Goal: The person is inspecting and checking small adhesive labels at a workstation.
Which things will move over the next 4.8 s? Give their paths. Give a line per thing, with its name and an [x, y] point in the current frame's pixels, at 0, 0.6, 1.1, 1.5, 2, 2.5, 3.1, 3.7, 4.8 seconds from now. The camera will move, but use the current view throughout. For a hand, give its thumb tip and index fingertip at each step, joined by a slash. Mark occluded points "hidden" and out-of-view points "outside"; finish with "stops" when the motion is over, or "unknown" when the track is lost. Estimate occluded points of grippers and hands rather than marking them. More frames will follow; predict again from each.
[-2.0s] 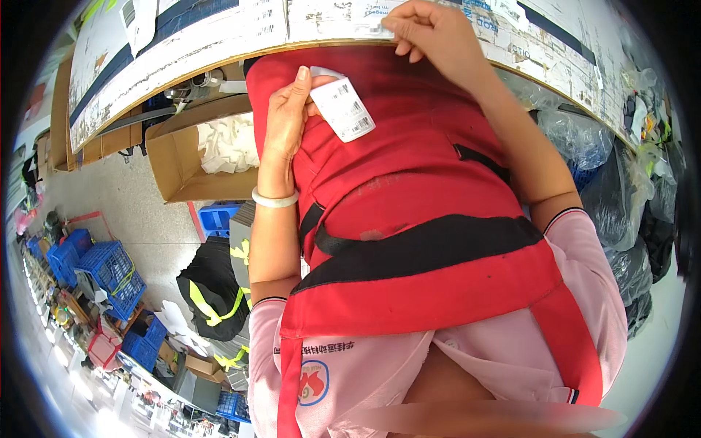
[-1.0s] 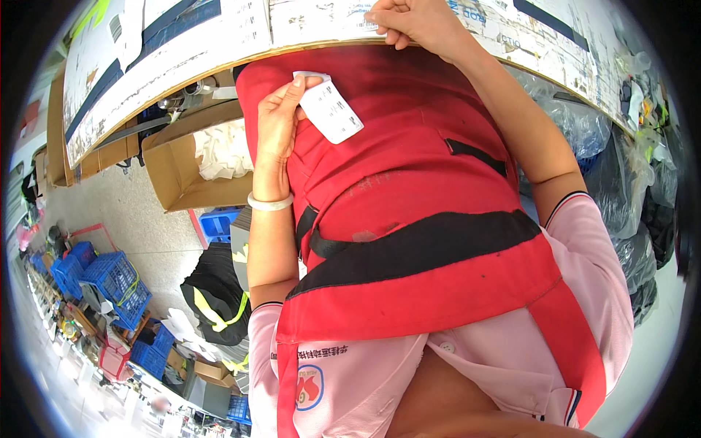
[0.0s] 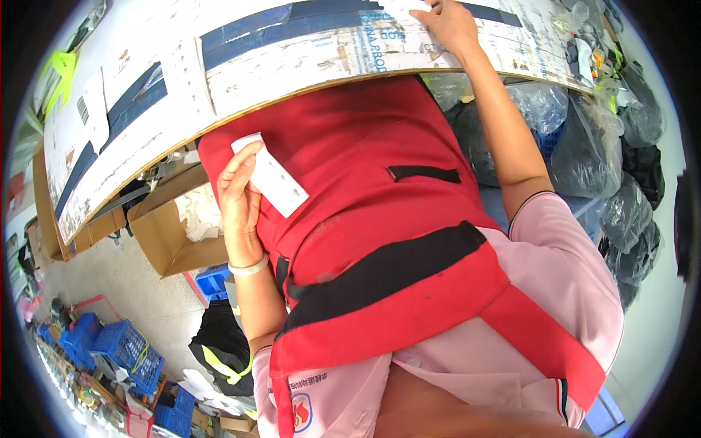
white barcode label strip: [274, 178] [282, 162] [284, 165] [284, 170] [284, 170] [284, 170] [281, 171] [274, 153] [277, 160]
small white barcode label: hidden [272, 149] [286, 104] [290, 70] [289, 72] [287, 74] [411, 7] hidden hidden
left hand: [249, 161]/[253, 144] [281, 160]/[281, 146] [251, 139]/[282, 148] [258, 140]/[279, 145] [261, 141]/[280, 144] [262, 141]/[279, 143] [254, 151]/[273, 142] [268, 144]/[270, 133] [263, 142]/[282, 146]
right hand: [417, 13]/[431, 5] [290, 149]/[297, 153] [304, 95]/[304, 98] [307, 58]/[311, 65] [305, 62]/[310, 68] [304, 64]/[308, 70] [425, 2]/[429, 9] [301, 157]/[308, 158] [306, 59]/[309, 66]

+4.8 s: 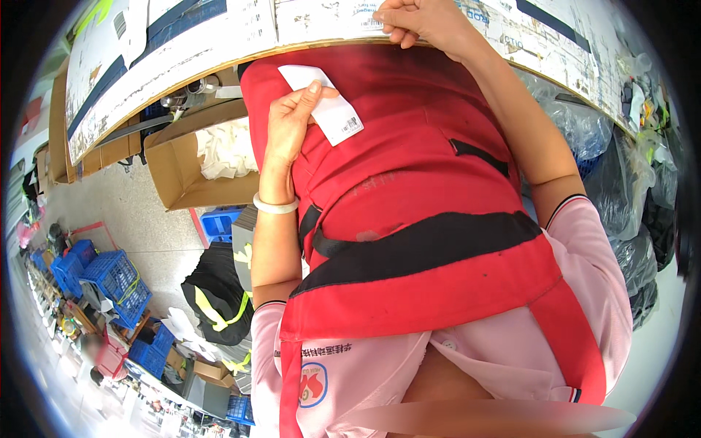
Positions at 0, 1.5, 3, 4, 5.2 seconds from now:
white barcode label strip: [326, 107] [322, 110] [315, 87] [326, 109] [324, 108]
small white barcode label: [361, 22] [490, 3] hidden hidden hidden
small white barcode label: hidden hidden [335, 93] [420, 12] [436, 20]
left hand: [316, 85]/[334, 95] [312, 91]/[326, 95] [338, 104]/[342, 99] [304, 86]/[335, 106] [304, 85]/[331, 103]
right hand: [384, 14]/[385, 21] outside/[511, 5] [350, 98]/[352, 105] [440, 3]/outside [453, 16]/[455, 24]

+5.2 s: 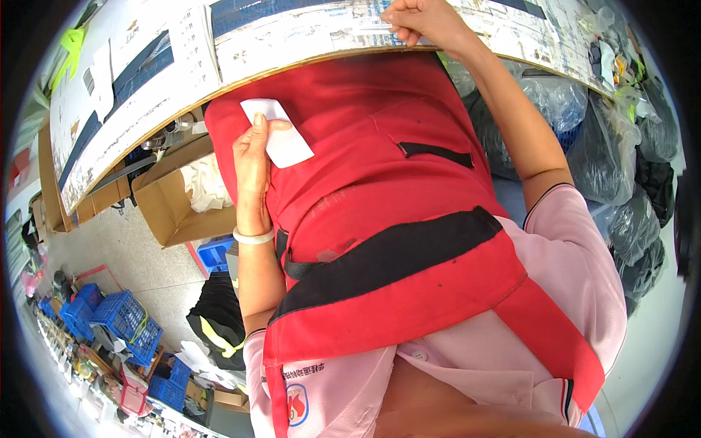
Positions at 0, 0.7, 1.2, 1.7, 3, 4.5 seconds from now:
small white barcode label: [372, 24] [369, 24] [369, 24] [368, 25] [309, 119] [357, 39]
right hand: [388, 16]/[393, 23] [385, 17]/[389, 25] [385, 17]/[389, 25] [383, 18]/[389, 27] [319, 113]/[310, 106] [367, 35]/[362, 30]

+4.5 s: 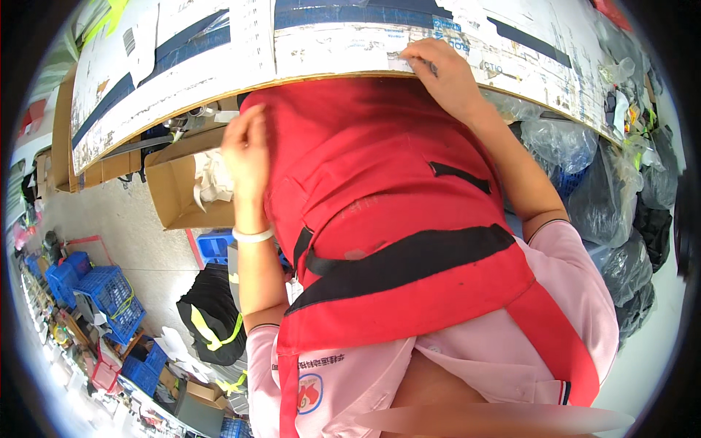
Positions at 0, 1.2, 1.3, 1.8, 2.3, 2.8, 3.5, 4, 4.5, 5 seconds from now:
white barcode label strip: [253, 42] [253, 42] [253, 42] [253, 42] [295, 142] [307, 151] [314, 151] stops
small white barcode label: [403, 62] [374, 53] [321, 62] hidden hidden hidden [362, 61] stops
small white barcode label: hidden hidden hidden hidden hidden hidden [312, 114] [358, 53] [354, 58] [353, 60]
left hand: [257, 121]/[256, 110] [314, 99]/[316, 90] [319, 109]/[320, 101] [284, 117]/[297, 114] [298, 136]/[307, 135] [301, 114]/[311, 108] [315, 116]/[315, 113] [301, 117]/[307, 114] stops
right hand: [415, 60]/[410, 55] [378, 54]/[370, 43] [314, 71]/[304, 47] [266, 75]/[261, 70] [306, 89]/[304, 90] [320, 99]/[314, 106] [340, 104]/[334, 110] [376, 45]/[372, 49] [372, 50]/[376, 58] [369, 52]/[373, 59]

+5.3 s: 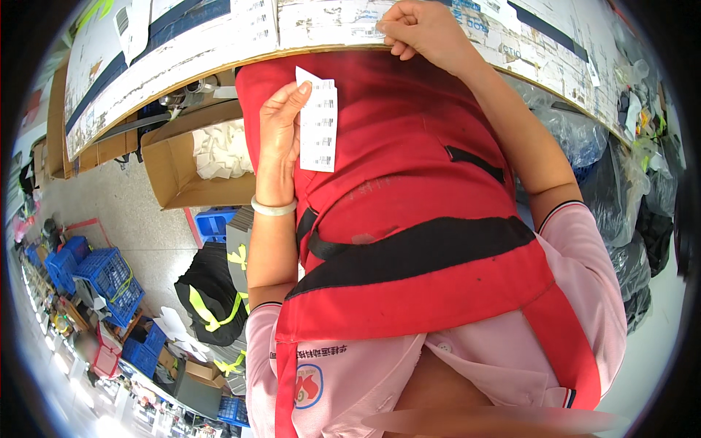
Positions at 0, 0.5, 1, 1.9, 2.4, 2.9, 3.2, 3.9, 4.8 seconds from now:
white barcode label strip: [318, 122] [313, 125] [320, 127] [333, 131] [326, 129] stops
small white barcode label: [365, 31] [428, 5] [486, 8] hidden hidden hidden hidden hidden hidden
small white barcode label: hidden hidden hidden [333, 95] [391, 32] [390, 33] [385, 32] [384, 30] [376, 23]
right hand: [384, 25]/[387, 33] [455, 7]/[449, 11] [497, 13]/[515, 16] [347, 94]/[346, 96] [389, 40]/[391, 5] [394, 45]/[390, 3] [383, 47]/[381, 6] [374, 45]/[369, 0] [395, 23]/[397, 16]

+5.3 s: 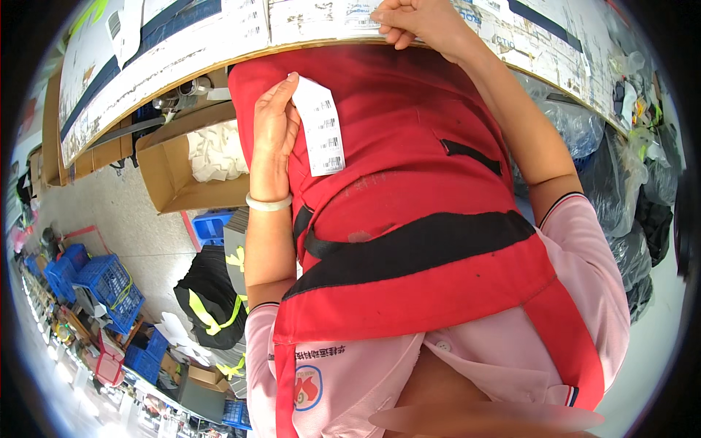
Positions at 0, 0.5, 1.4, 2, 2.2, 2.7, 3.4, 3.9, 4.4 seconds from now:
white barcode label strip: [321, 125] [321, 126] [318, 126] [316, 127] [315, 125] [318, 130] [345, 121] [317, 136] [318, 136]
small white barcode label: [360, 20] [360, 21] [358, 21] outside [476, 1] hidden hidden hidden hidden
small white barcode label: hidden hidden hidden hidden hidden hidden [330, 89] [357, 23] [356, 21]
right hand: [379, 15]/[383, 22] [380, 16]/[382, 23] [375, 17]/[379, 25] outside [490, 8]/[506, 14] [328, 116]/[333, 118] [346, 76]/[343, 76] [376, 14]/[380, 22] [376, 15]/[380, 24]

